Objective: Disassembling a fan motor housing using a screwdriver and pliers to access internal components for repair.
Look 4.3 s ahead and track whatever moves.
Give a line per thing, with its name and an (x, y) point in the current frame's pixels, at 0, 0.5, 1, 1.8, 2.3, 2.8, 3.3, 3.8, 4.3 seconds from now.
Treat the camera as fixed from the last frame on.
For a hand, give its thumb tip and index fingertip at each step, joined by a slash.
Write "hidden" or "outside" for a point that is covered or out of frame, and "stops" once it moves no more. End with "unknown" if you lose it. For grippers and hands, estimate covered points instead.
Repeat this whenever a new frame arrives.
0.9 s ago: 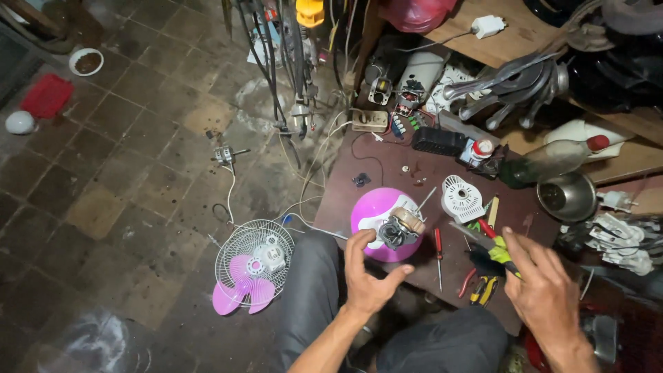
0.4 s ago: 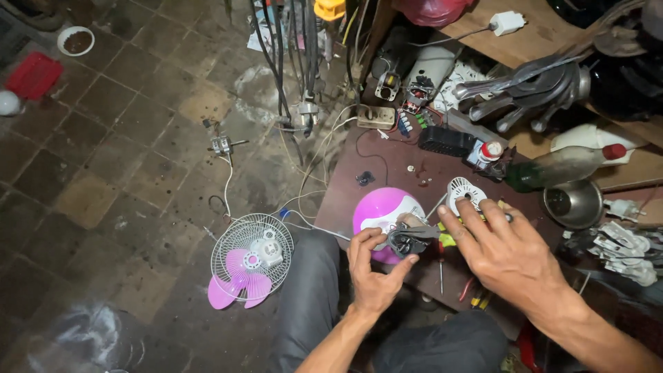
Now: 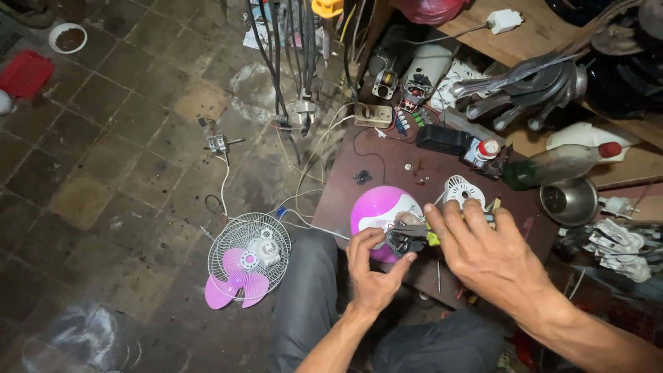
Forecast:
needle-nose pliers with yellow-green handles: (431, 236) (423, 235) (428, 233) (442, 230) stops
left hand: (412, 254)/(385, 236) (412, 255)/(386, 238) (410, 254)/(386, 237) (411, 252)/(387, 237) (410, 252)/(387, 238) (411, 252)/(387, 237) (410, 252)/(387, 237) (410, 253)/(386, 237) (395, 235)/(400, 223)
right hand: (450, 229)/(430, 203) (434, 224)/(435, 202) (448, 223)/(437, 203) (470, 220)/(454, 208) (470, 218)/(456, 212) (474, 219)/(458, 212) (468, 218)/(452, 208) (471, 216)/(453, 206) (471, 226)/(448, 207)

